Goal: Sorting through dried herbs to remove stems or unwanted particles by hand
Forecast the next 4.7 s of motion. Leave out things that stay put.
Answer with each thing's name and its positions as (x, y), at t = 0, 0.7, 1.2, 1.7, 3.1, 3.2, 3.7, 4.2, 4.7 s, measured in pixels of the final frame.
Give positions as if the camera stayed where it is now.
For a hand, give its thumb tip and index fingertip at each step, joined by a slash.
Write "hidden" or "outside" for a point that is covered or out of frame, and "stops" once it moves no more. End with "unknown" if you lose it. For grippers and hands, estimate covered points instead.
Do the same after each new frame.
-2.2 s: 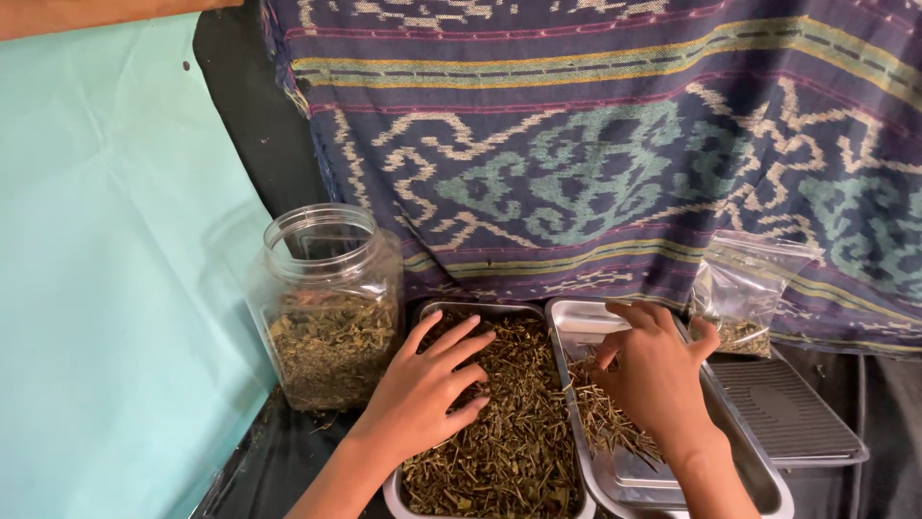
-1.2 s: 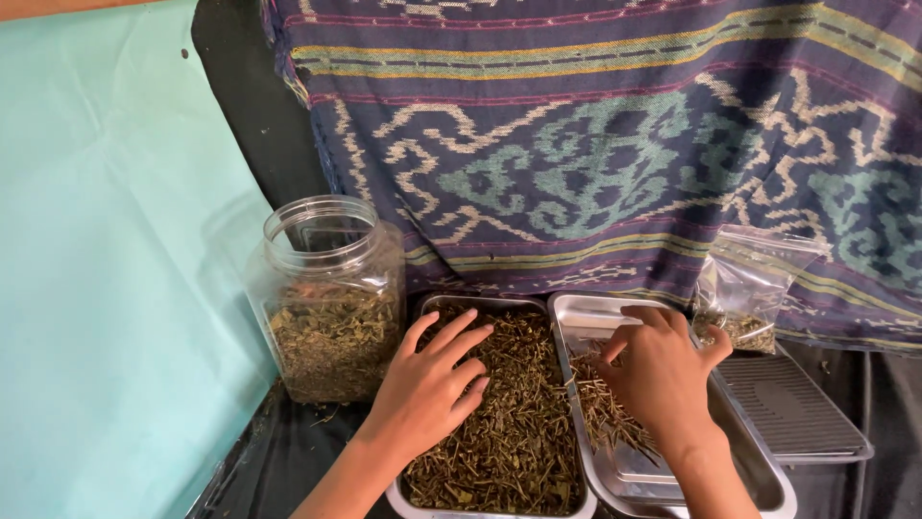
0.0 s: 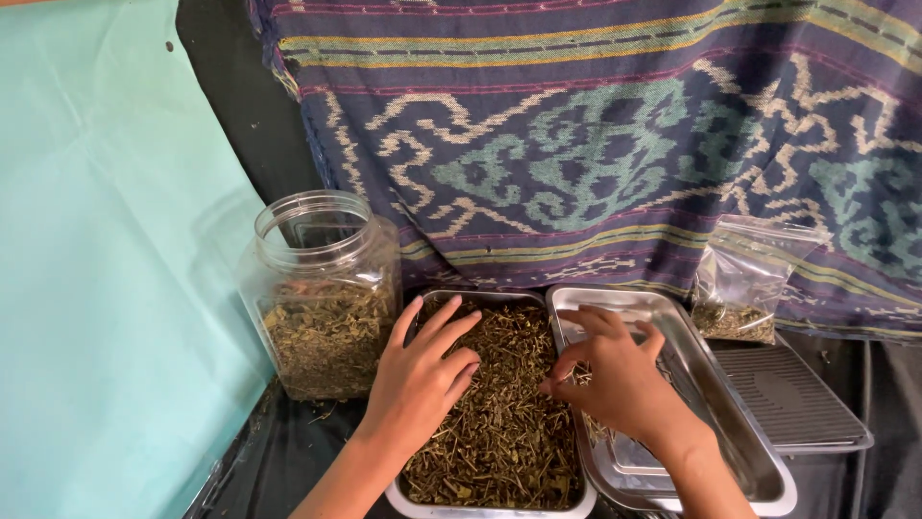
left hand: (472, 366)/(475, 365) (477, 370)/(474, 369) (522, 409)/(510, 373) (490, 362)/(493, 352) (506, 391)/(502, 378) (495, 372)/(494, 361) (305, 218)/(306, 234) (468, 353)/(473, 340) (471, 372)/(476, 365)
right hand: (542, 391)/(553, 391) (535, 402)/(536, 412) (530, 365)/(528, 373) (524, 375)/(525, 380) (515, 387)/(513, 386) (518, 378)/(515, 373) (525, 371)/(519, 372) (544, 420)/(545, 420) (538, 396)/(539, 394)

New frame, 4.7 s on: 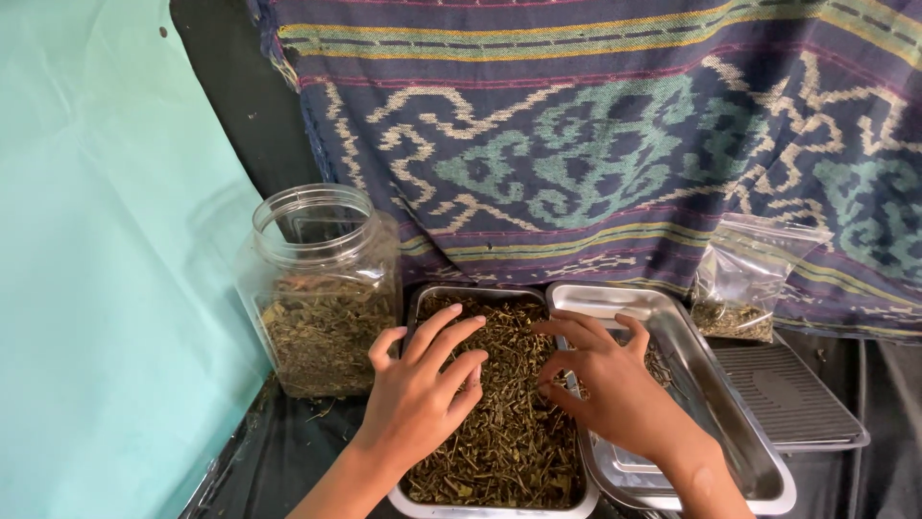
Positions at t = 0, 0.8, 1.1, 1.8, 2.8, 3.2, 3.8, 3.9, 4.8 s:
left hand: (475, 369)/(480, 362) (495, 381)/(490, 380) (484, 376)/(480, 363) (509, 400)/(506, 395) (329, 224)/(329, 244) (440, 312)/(445, 303) (517, 397)/(520, 369) (520, 397)/(521, 382) (345, 205)/(344, 221)
right hand: (541, 393)/(542, 391) (536, 379)/(530, 386) (538, 422)/(543, 413) (520, 405)/(518, 402) (540, 374)/(534, 373) (553, 398)/(556, 383) (524, 388)/(521, 391) (522, 394)/(516, 397) (526, 364)/(525, 365)

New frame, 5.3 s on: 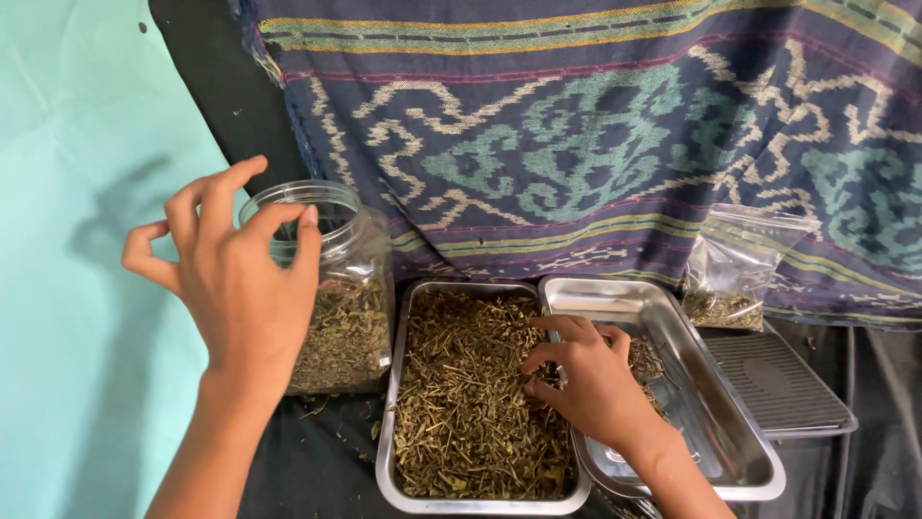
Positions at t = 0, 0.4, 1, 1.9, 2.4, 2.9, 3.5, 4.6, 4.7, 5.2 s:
left hand: (300, 206)/(305, 222) (468, 342)/(466, 343) (504, 395)/(501, 354) (508, 389)/(499, 371) (480, 357)/(483, 340) (272, 210)/(282, 221) (465, 356)/(465, 356) (480, 376)/(472, 364) (481, 375)/(472, 363) (492, 382)/(483, 366)
right hand: (528, 390)/(528, 380) (538, 397)/(534, 380) (515, 393)/(513, 397) (508, 380)/(506, 385) (514, 370)/(501, 369) (520, 366)/(511, 369) (496, 437)/(497, 435) (552, 490)/(561, 469) (558, 488)/(564, 468) (530, 411)/(531, 419)

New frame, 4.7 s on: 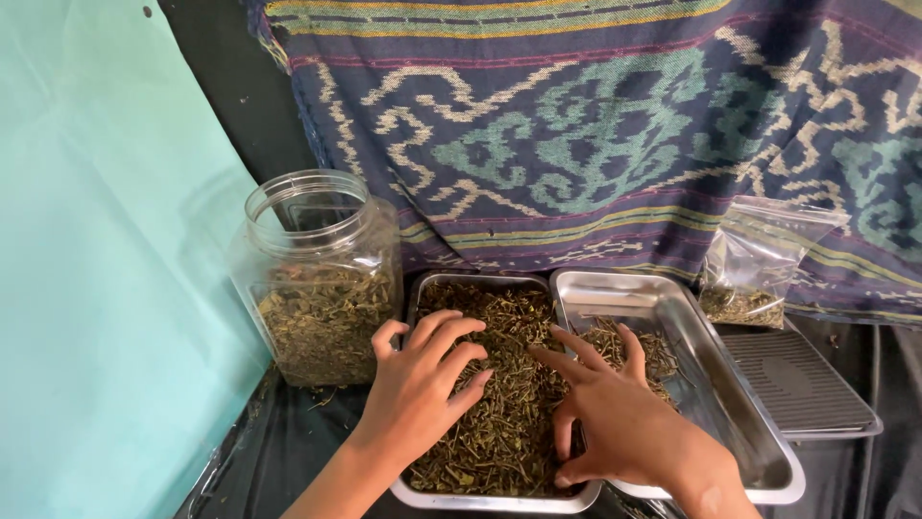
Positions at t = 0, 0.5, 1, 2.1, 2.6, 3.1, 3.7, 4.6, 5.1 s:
small dried green leaf: hidden (540, 407) (506, 369) (504, 363) (314, 175) hidden hidden hidden hidden
left hand: (489, 371)/(480, 358) (500, 379)/(491, 362) (503, 377)/(505, 356) (504, 375)/(499, 359) (292, 182)/(303, 178) (453, 335)/(463, 330) (414, 363)/(423, 364) (293, 188)/(307, 193) (468, 347)/(474, 329)
right hand: (566, 488)/(573, 468) (539, 409)/(540, 417) (514, 367)/(513, 367) (519, 356)/(517, 361) (546, 333)/(541, 341) (534, 340)/(530, 341) (528, 345)/(524, 344) (496, 412)/(488, 354) (505, 403)/(503, 340)

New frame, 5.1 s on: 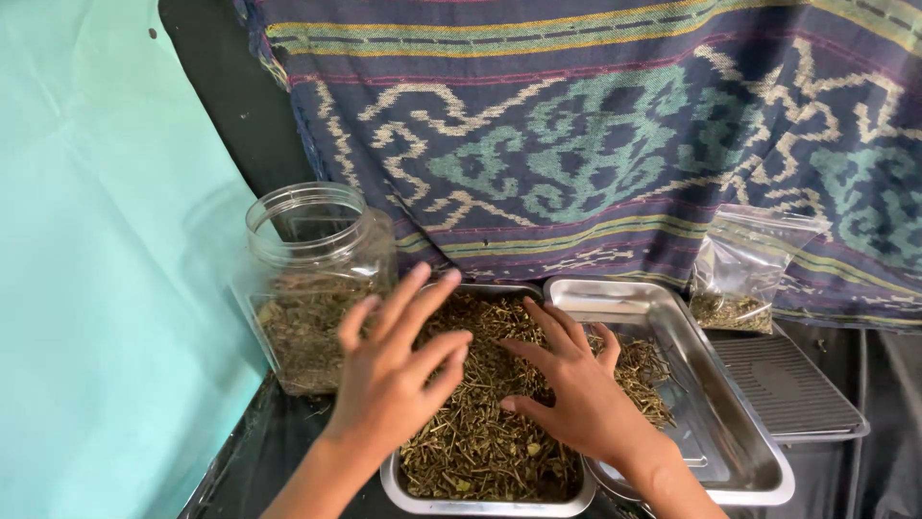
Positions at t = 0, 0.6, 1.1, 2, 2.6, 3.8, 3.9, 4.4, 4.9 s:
pile of dried herb stems: (638, 376) (638, 376) (638, 376) (638, 376) (612, 390) (620, 390) (619, 393) (639, 377) (639, 377)
left hand: (466, 349)/(472, 332) (482, 386)/(475, 378) (472, 371)/(471, 357) (485, 383)/(482, 377) (472, 376)/(474, 377) (470, 373)/(472, 370) (468, 370)/(470, 367) (485, 390)/(475, 378) (469, 373)/(466, 374)
right hand: (502, 406)/(500, 344) (514, 373)/(508, 365) (488, 418)/(509, 413) (520, 370)/(515, 361) (590, 385)/(591, 346) (646, 386)/(628, 391) (633, 393)/(616, 397) (514, 390)/(516, 380) (511, 382)/(516, 386)

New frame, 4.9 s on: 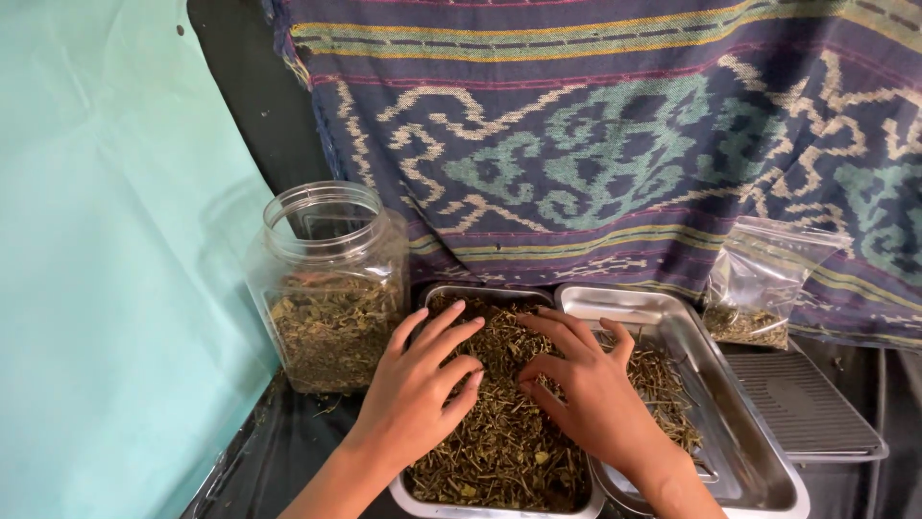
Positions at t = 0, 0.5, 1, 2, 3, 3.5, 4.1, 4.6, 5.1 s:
left hand: (479, 376)/(476, 377) (502, 391)/(494, 391) (475, 376)/(471, 379) (481, 399)/(476, 401) (494, 404)/(480, 388) (485, 399)/(481, 403) (490, 398)/(490, 395) stops
right hand: (521, 387)/(525, 391) (508, 387)/(511, 386) (606, 365)/(595, 356) (534, 386)/(536, 387) (519, 390)/(519, 386) (608, 347)/(613, 353) (523, 408)/(527, 406) (559, 374)/(559, 371) (588, 368)/(594, 372)

